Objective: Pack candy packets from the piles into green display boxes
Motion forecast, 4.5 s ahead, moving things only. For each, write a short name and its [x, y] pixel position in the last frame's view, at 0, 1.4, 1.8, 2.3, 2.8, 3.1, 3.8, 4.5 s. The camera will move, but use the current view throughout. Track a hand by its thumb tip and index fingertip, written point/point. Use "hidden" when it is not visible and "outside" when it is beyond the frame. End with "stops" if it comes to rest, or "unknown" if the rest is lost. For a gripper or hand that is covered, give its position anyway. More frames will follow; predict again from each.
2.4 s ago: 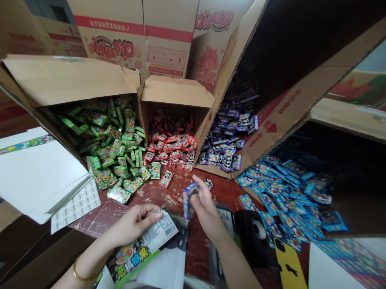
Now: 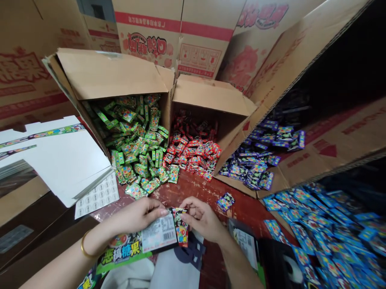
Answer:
green display box with white label: [138, 242] hidden [149, 274] [141, 280] [140, 278] [141, 279] [134, 287] [161, 279]
green candy packet: [174, 173] [174, 183] [161, 223] [153, 230] [150, 229] hidden hidden hidden
right hand: [182, 214]/[183, 210] [175, 186]/[176, 174] [164, 224]/[162, 217] [161, 244]/[166, 227] [159, 242]/[166, 229] [159, 233]/[162, 226] [151, 232]/[151, 230] [201, 230]/[200, 227]

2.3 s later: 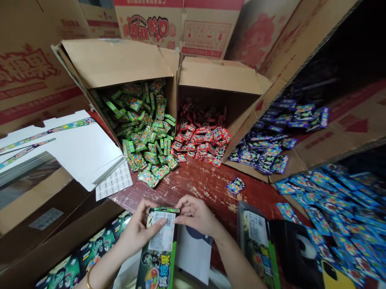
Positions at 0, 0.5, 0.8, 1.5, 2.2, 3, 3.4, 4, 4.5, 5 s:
green display box with white label: [159, 250] [158, 249] [159, 250] [153, 256] [176, 252] [175, 257] [173, 258] [194, 232] [191, 246] [197, 263]
left hand: [163, 217]/[156, 209] [163, 218]/[157, 209] [160, 211]/[162, 211] [155, 211]/[153, 208] [195, 216]/[191, 216] [197, 224]/[190, 216] [196, 231]/[186, 216] [180, 249]/[183, 235] [189, 218]/[170, 189] [196, 239]/[184, 211]
right hand: [175, 221]/[178, 208] [173, 220]/[179, 210] [172, 213]/[175, 207] [164, 212]/[164, 210] [212, 212]/[210, 210] [212, 209]/[218, 196] [193, 219]/[204, 199] [215, 207]/[217, 193] [211, 232]/[224, 210] [210, 221]/[215, 206]

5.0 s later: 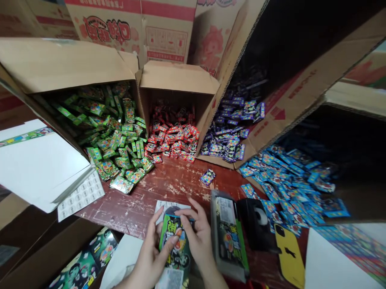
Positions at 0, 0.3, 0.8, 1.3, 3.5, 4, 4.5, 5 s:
green display box with white label: [174, 257] [173, 261] [172, 269] [174, 268] [359, 250] hidden hidden hidden
left hand: [174, 234]/[163, 210] [174, 223]/[169, 219] [179, 226]/[179, 224] [180, 217]/[183, 223] [234, 185]/[231, 173] unknown
right hand: [185, 213]/[189, 199] [192, 225]/[206, 212] [187, 226]/[199, 205] [194, 225]/[200, 210] [351, 256]/[346, 233] unknown

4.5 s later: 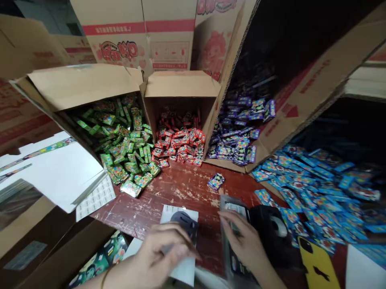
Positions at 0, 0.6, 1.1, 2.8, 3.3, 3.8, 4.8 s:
green display box with white label: [238, 237] [238, 237] [242, 240] hidden hidden [198, 222] [211, 235]
left hand: [179, 242]/[183, 253] [187, 235]/[192, 240] [231, 273]/[248, 274] unknown
right hand: [224, 221]/[221, 219] [212, 189]/[217, 170] [234, 213]/[232, 204] unknown

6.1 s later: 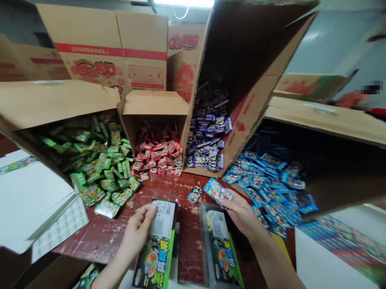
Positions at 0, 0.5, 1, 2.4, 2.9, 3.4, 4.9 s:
green display box with white label: [157, 244] [149, 257] [150, 245] [146, 244] [142, 251] [152, 250] [120, 264]
blue candy packet: [217, 192] [168, 204] [153, 204] hidden hidden hidden hidden
purple candy packet: [195, 194] [195, 194] [195, 194] [195, 202] [182, 200] [170, 205] hidden
left hand: [156, 208]/[160, 211] [158, 218]/[165, 216] [153, 214]/[159, 214] [147, 211]/[152, 209] [146, 216]/[150, 215] [154, 217]/[160, 217] [126, 231]/[119, 230]
right hand: [217, 197]/[215, 189] [170, 194]/[171, 195] [163, 209]/[165, 207] [201, 212]/[196, 190] [190, 201]/[184, 194] [170, 199]/[159, 191] [143, 193]/[144, 193]

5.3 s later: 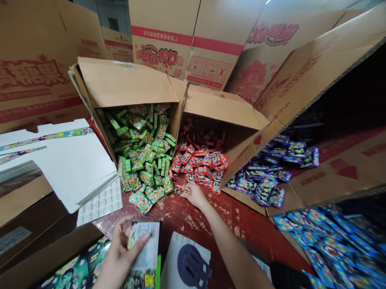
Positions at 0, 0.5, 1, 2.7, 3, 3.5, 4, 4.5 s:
green display box with white label: [144, 263] [148, 288] [143, 287] hidden outside outside outside outside
red candy packet: [183, 190] [160, 229] hidden hidden hidden hidden hidden hidden
green candy packet: [168, 185] [168, 185] [158, 196] [190, 205] [176, 226] [165, 245] hidden hidden
left hand: [147, 231]/[133, 215] [157, 251]/[146, 234] [152, 247]/[142, 239] unknown
right hand: [178, 193]/[185, 191] [162, 227]/[161, 216] [148, 210]/[152, 201] [187, 190]/[185, 184] [183, 228]/[180, 217] [177, 264]/[179, 243] [166, 247]/[164, 241] [162, 247]/[161, 245]

